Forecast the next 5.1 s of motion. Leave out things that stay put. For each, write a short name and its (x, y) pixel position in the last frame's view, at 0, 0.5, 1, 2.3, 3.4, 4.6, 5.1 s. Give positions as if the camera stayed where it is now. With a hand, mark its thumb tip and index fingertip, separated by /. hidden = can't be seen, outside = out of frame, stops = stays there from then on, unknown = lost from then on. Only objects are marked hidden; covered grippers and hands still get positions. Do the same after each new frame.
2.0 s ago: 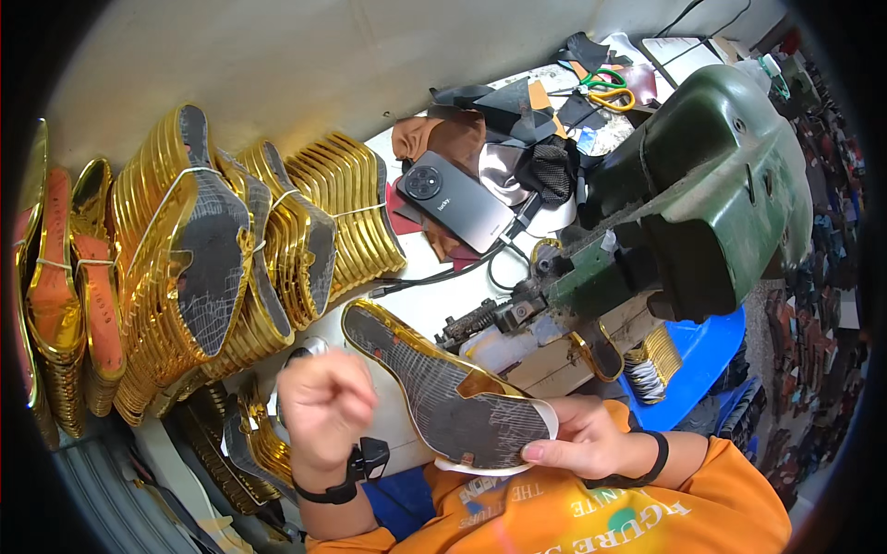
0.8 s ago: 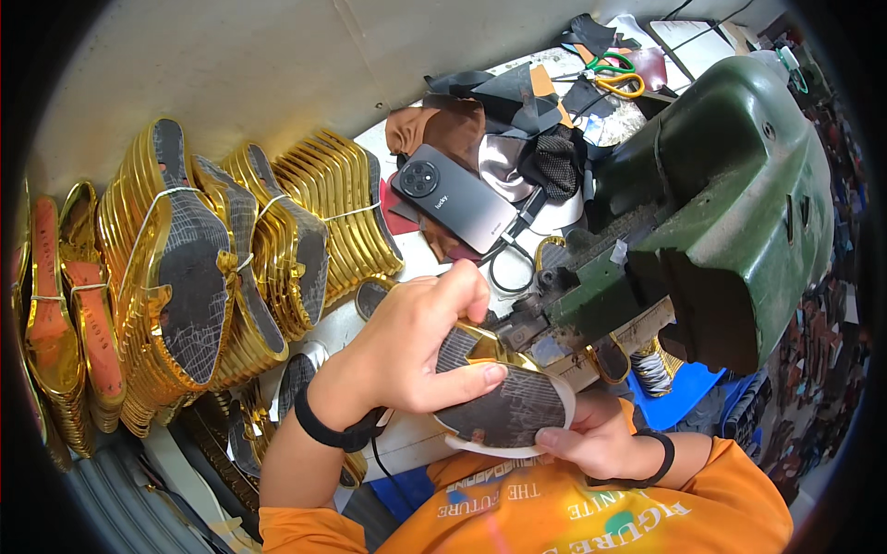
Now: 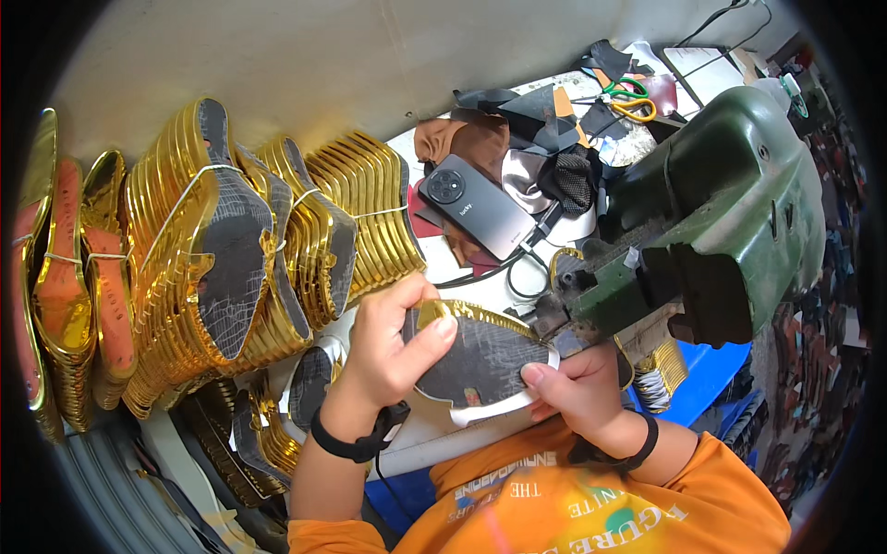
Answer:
gold-edged grey insole: (471, 360) (482, 383) (508, 391) (492, 497) (524, 517) (534, 507) (514, 510)
left hand: (450, 324)/(430, 322) (446, 376)/(431, 392) (500, 387)/(499, 420) (513, 502)/(523, 444) (554, 504)/(545, 483) (524, 519)/(478, 425) (455, 524)/(471, 461)
right hand: (518, 367)/(521, 394) (525, 351)/(531, 394) (550, 374)/(564, 384) (554, 474)/(560, 460) (563, 483)/(574, 492) (539, 495)/(551, 482) (554, 476)/(567, 419)

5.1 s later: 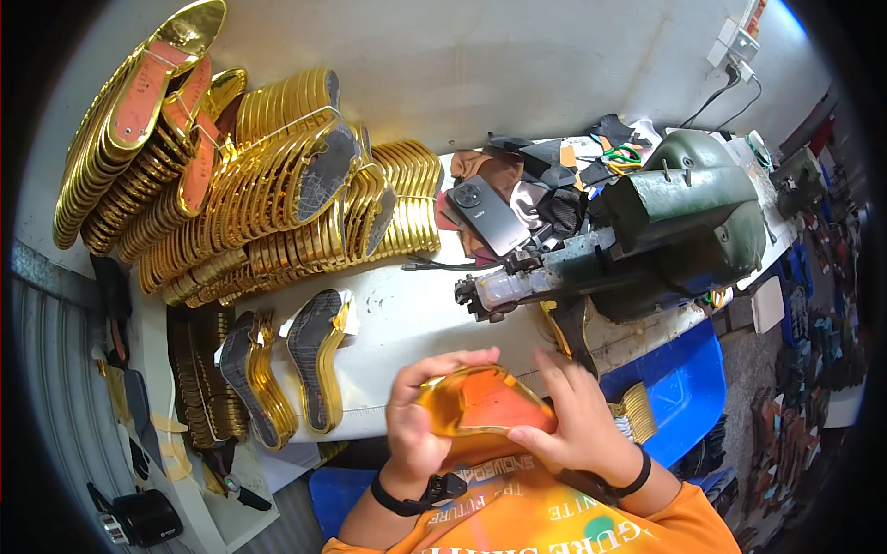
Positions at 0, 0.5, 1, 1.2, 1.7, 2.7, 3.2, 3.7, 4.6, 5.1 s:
gold-edged grey insole: (485, 404) (554, 341) (570, 335) stops
gold-edged grey insole: (312, 353) (312, 353) (301, 351) (357, 366) (500, 396) (511, 429) (484, 391) (464, 390) (463, 388) (442, 362)
left hand: (427, 413)/(453, 362) (326, 377)/(311, 357) (323, 385)/(286, 374) (397, 414)/(363, 386) (463, 421)/(471, 420) (476, 410)/(477, 430) (462, 416)/(473, 376) (495, 423)/(487, 384) (481, 397)/(473, 369) (447, 382)/(449, 348)
right hand: (520, 420)/(536, 362) (560, 385)/(576, 341) (565, 370)/(587, 332) (538, 405)/(542, 362) (548, 400)/(531, 402) (553, 416)/(541, 401) (555, 430)/(552, 397) (536, 405)/(530, 406) (523, 399)/(523, 398) (498, 409)/(494, 408)

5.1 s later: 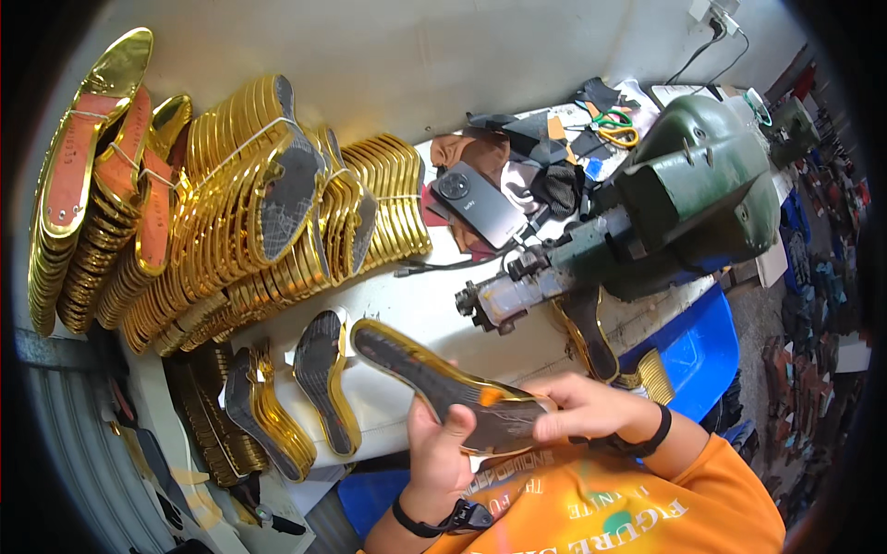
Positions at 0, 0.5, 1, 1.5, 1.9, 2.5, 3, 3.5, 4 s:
gold-edged grey insole: (457, 392) (488, 343) (507, 335) (497, 322) (479, 308) (487, 333) (501, 328) (501, 327) (484, 417)
left hand: (466, 413)/(461, 364) (465, 329)/(448, 260) (518, 316)/(535, 239) (497, 294)/(497, 248) (466, 278)/(461, 262) (458, 330)/(445, 346) (497, 331)/(497, 361) (492, 327)/(496, 356) (500, 445)/(498, 399)
right hand: (522, 429)/(517, 423) (530, 385)/(511, 358) (538, 388)/(523, 386) (528, 364)/(516, 362) (514, 328)/(519, 355) (521, 310)/(530, 351) (545, 317)/(550, 309) (547, 306)/(551, 299) (539, 406)/(542, 392)

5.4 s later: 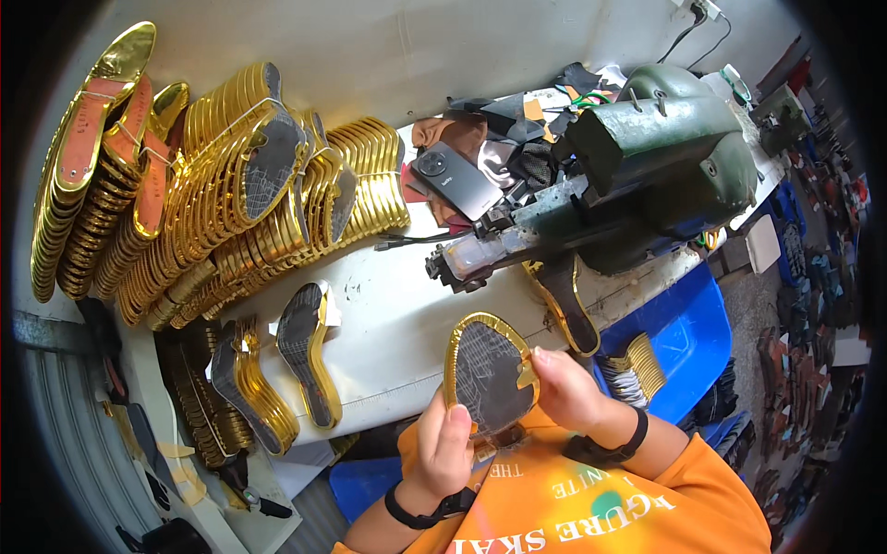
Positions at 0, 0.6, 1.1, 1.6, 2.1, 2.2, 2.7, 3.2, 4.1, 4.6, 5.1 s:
gold-edged grey insole: (491, 377) (494, 359) (470, 361) (487, 353) (559, 283) (560, 282) (562, 291) stops
gold-edged grey insole: (302, 346) (302, 346) (302, 346) (302, 346) (302, 346) (300, 339) (298, 358) (460, 378) (467, 367) (484, 345) (529, 405)
white-backed gold toe cover: hidden hidden hidden hidden hidden hidden (266, 341) (434, 333) (466, 297) (454, 272) (460, 334)
left hand: (457, 406)/(483, 366) (495, 390)/(456, 316) (448, 363)/(453, 338) (401, 349)/(402, 335) (314, 373)/(287, 361) (313, 372)/(279, 365) (334, 387)/(302, 388) (422, 408)/(451, 381) (402, 392)/(432, 352) (379, 328)/(453, 270) (410, 337)/(476, 287)
right hand: (522, 349)/(513, 380) (505, 397)/(517, 378) (486, 415)/(498, 359) (521, 427)/(495, 367) (559, 320)/(584, 273) (557, 321)/(585, 275) (548, 346)/(550, 315) (499, 376)/(481, 365) (530, 360)/(507, 357) (496, 420)/(495, 362) (517, 456)/(507, 427)

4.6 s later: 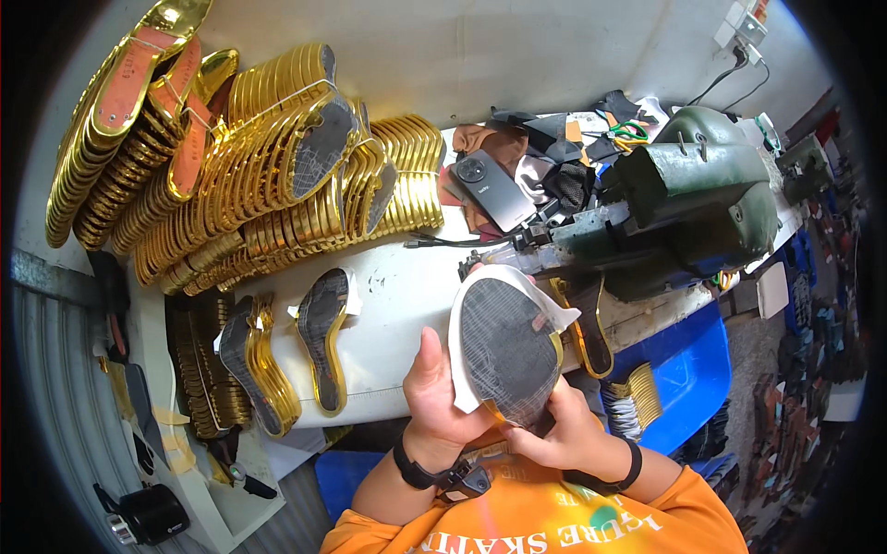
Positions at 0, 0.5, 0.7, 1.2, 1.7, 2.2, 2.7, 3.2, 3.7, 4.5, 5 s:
gold-edged grey insole: (510, 353) (545, 417) (601, 396) (528, 381) (528, 378) (526, 382) (547, 375) (517, 387) (536, 377) (480, 374) (467, 355)
white-backed gold toe cover: (492, 280) (493, 340) (486, 348) (502, 306) (506, 307) (506, 311) (535, 294) (520, 331) (550, 335) hidden hidden
left hand: (418, 324)/(491, 277) (446, 337)/(512, 297) (424, 341)/(490, 276) (449, 344)/(524, 289) (445, 351)/(522, 291) (443, 352)/(524, 292) (502, 446)/(540, 348) (507, 412)/(511, 381) (480, 386)/(481, 379) (503, 403)/(486, 347) (503, 387)/(481, 337)
right hand: (508, 427)/(517, 372) (524, 465)/(520, 436) (528, 462)/(560, 432) (512, 433)/(531, 394) (513, 432)/(533, 392) (510, 432)/(532, 401) (510, 431)/(529, 396) (563, 376)/(553, 367) (573, 365)/(561, 353) (545, 391)/(539, 389) (540, 402)/(544, 389)

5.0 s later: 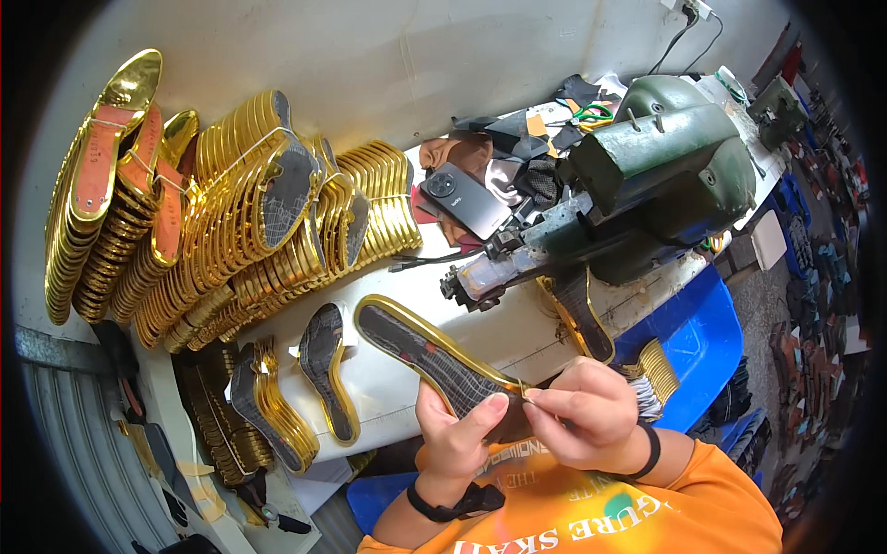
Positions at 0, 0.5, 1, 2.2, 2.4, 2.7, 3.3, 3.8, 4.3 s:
gold-edged grey insole: (450, 371) (435, 369) (456, 364) (474, 306) (476, 302) (476, 305) (464, 289) (457, 292) (473, 314)
left hand: (498, 395)/(469, 349) (475, 378)/(427, 339) (472, 382)/(464, 341) (488, 296)/(505, 220) (489, 293)/(506, 219) (488, 291)/(496, 229) (459, 260)/(455, 235) (431, 265)/(420, 267) (447, 314)/(429, 334)
right hand: (535, 404)/(535, 391) (509, 406)/(488, 375) (492, 401)/(522, 403) (523, 345)/(502, 332) (521, 358)/(503, 341) (519, 364)/(503, 347) (499, 324)/(500, 339) (494, 296)/(494, 325) (502, 292)/(508, 332)

